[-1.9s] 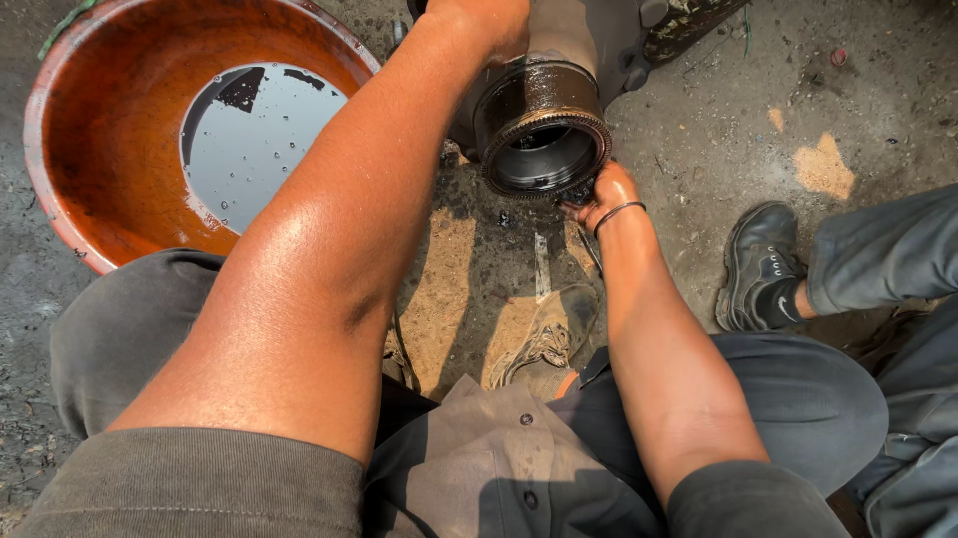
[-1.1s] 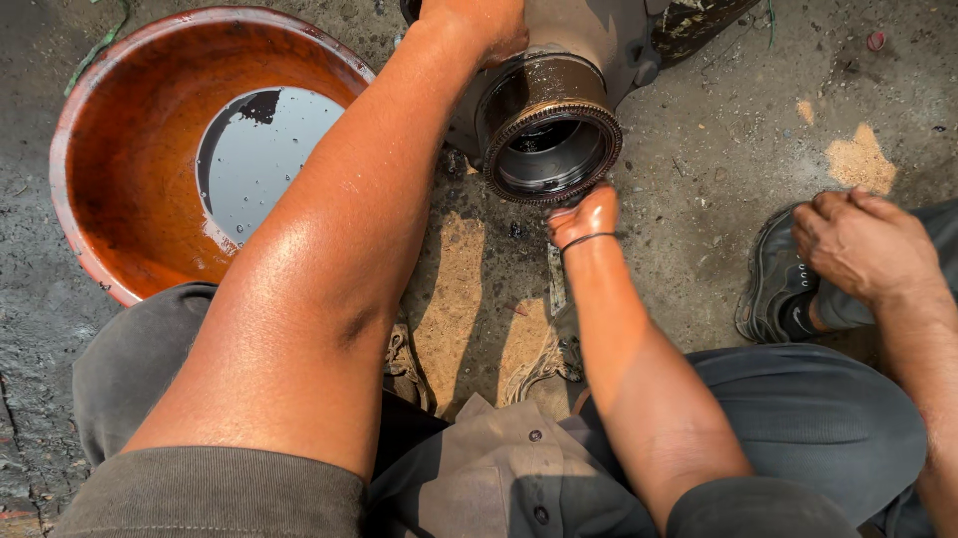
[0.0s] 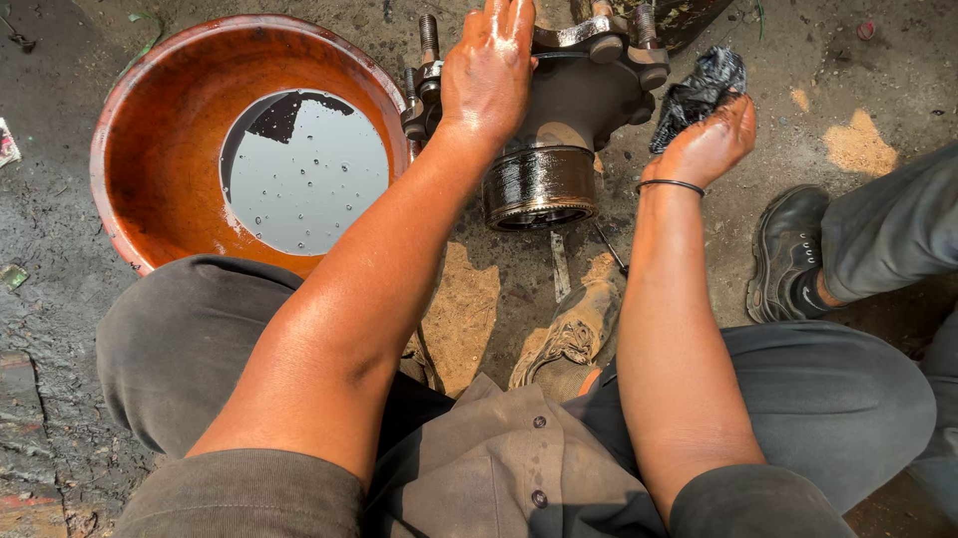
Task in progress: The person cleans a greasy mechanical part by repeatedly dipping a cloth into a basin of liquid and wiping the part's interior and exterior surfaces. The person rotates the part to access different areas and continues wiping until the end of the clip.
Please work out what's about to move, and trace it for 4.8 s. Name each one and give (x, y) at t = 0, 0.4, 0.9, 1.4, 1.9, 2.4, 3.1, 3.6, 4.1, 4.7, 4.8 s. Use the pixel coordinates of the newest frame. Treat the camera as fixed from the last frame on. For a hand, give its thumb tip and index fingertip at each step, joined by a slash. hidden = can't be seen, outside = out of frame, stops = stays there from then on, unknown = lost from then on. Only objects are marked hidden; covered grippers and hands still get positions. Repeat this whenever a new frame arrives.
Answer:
metal wheel hub with studs: (539, 114) (526, 107) (522, 103) (527, 90) (558, 98) (539, 105) (538, 110) (538, 116) (532, 113) (528, 101) (526, 97)
black oily cloth: (698, 96) outside outside outside (483, 153) (362, 190) (343, 192) (330, 176) (340, 209) (325, 236) (336, 164)
left hand: (526, 62)/(518, 10) (519, 57)/outside (525, 56)/outside (535, 33)/outside (549, 47)/outside (549, 59)/outside (570, 64)/outside (565, 73)/outside (560, 74)/outside (559, 60)/outside (559, 60)/outside
right hand: (740, 96)/(719, 93) outside outside outside (508, 151)/(508, 144) (368, 206)/(358, 182) (353, 244)/(349, 219) (347, 216)/(332, 186) (340, 238)/(330, 218) (358, 245)/(345, 231) (356, 237)/(339, 220)

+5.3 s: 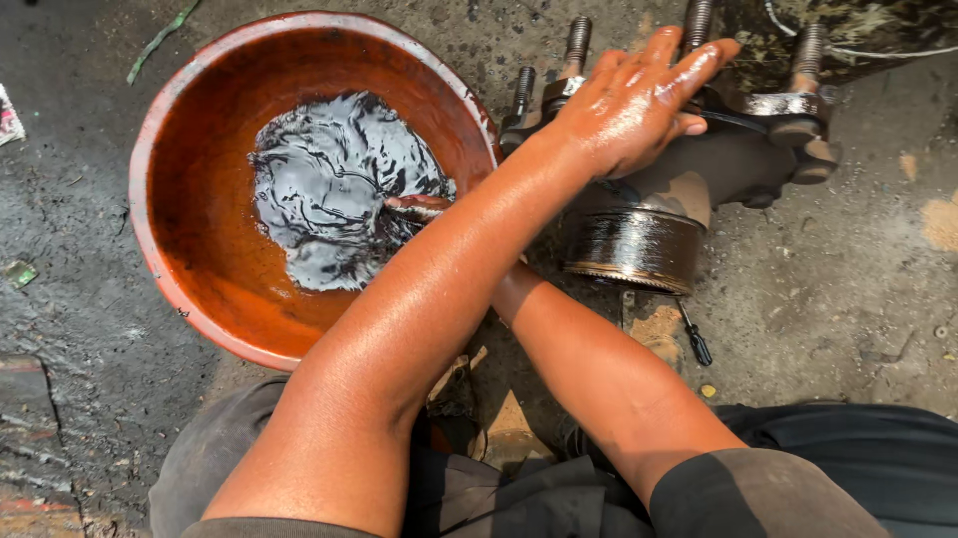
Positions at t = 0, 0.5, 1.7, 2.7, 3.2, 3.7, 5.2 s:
metal wheel hub with studs: (671, 167) (671, 165) (677, 148) (690, 131) (675, 132) (685, 126) (673, 134)
black oily cloth: (401, 218) (358, 176) (703, 216) (671, 159) (720, 218) (685, 188) (583, 182)
left hand: (698, 120)/(732, 38) (686, 111)/(717, 32) (682, 95)/(710, 5) (684, 79)/outside (686, 69)/outside (689, 75)/outside (680, 75)/outside
right hand: (422, 253)/(403, 230) (366, 218)/(351, 191) (680, 211)/(720, 196) (605, 198)/(637, 156) (729, 217)/(741, 195) (663, 217)/(681, 195) (575, 232)/(580, 205)

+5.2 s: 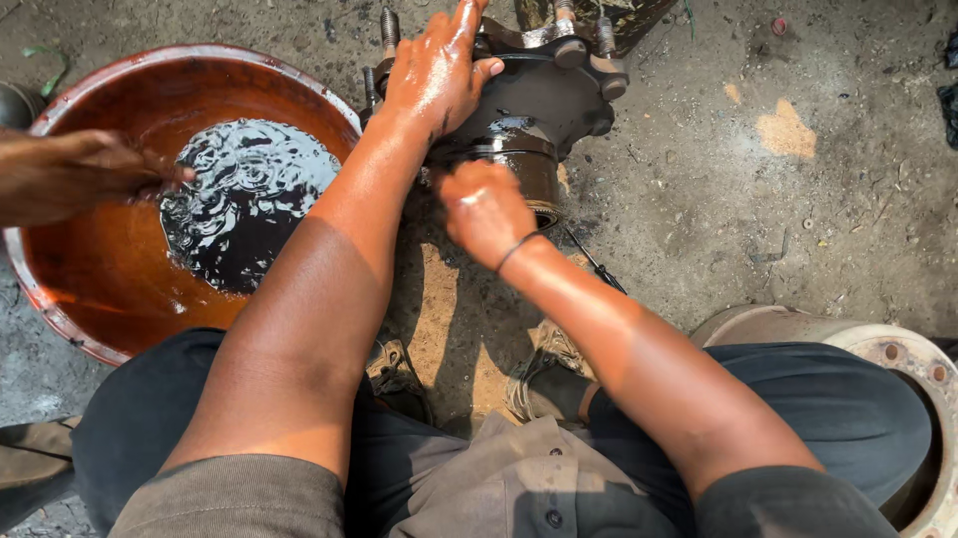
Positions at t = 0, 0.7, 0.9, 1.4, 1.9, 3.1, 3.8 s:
black oily cloth: (449, 170) (490, 138) (498, 147) (496, 144) (453, 189) (450, 195) (469, 170)
right hand: (454, 215)/(454, 192) (463, 203)/(464, 180) (472, 188)/(479, 150) (470, 201)/(473, 179) (443, 223)/(452, 215) (451, 231)/(460, 233) (459, 223)/(461, 215)

